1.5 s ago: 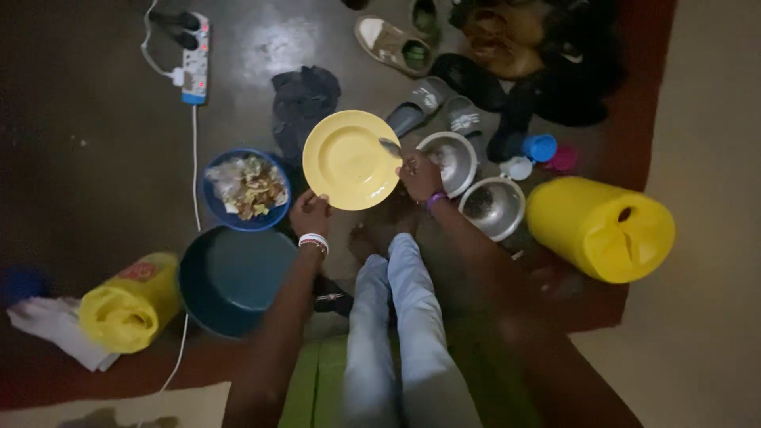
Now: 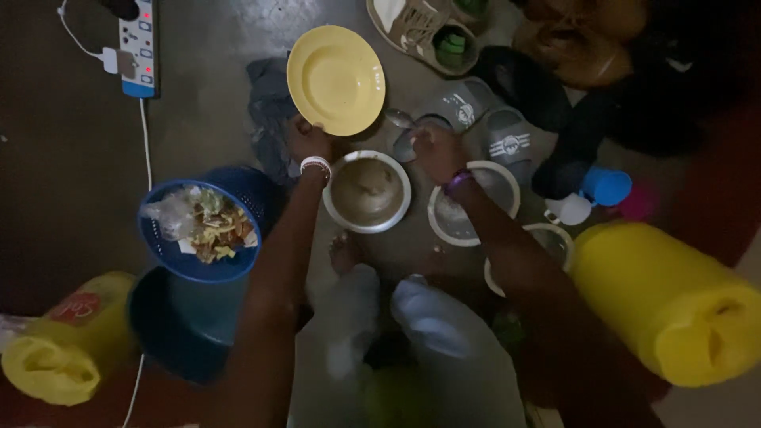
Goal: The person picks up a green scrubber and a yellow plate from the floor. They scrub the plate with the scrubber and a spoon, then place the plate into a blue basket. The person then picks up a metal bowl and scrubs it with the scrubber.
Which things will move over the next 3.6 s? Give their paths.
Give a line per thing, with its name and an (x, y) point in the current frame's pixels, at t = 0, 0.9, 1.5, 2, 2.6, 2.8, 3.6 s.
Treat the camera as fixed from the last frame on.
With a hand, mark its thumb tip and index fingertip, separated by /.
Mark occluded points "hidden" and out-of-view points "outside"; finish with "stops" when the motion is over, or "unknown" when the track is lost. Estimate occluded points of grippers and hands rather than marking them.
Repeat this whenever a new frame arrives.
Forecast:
yellow plate: (337, 80) (356, 25) stops
metal spoon: (403, 121) (400, 158) (509, 222) (624, 230) (646, 219) (650, 219) (647, 244)
metal bowl with dark burnt bottom: (534, 256) (534, 256) (534, 256) (534, 256) (562, 177) (555, 169) (592, 222)
left hand: (317, 126)/(308, 118) (351, 178)/(349, 165) (463, 245)/(470, 228) (526, 223)/(526, 214) (523, 191)/(506, 173) (512, 193)/(498, 180) (527, 247)/(510, 240)
right hand: (414, 139)/(413, 136) (413, 175)/(415, 169) (517, 250)/(510, 244) (619, 258)/(615, 253) (641, 242)/(639, 236) (645, 243)/(642, 235) (647, 279)/(638, 259)

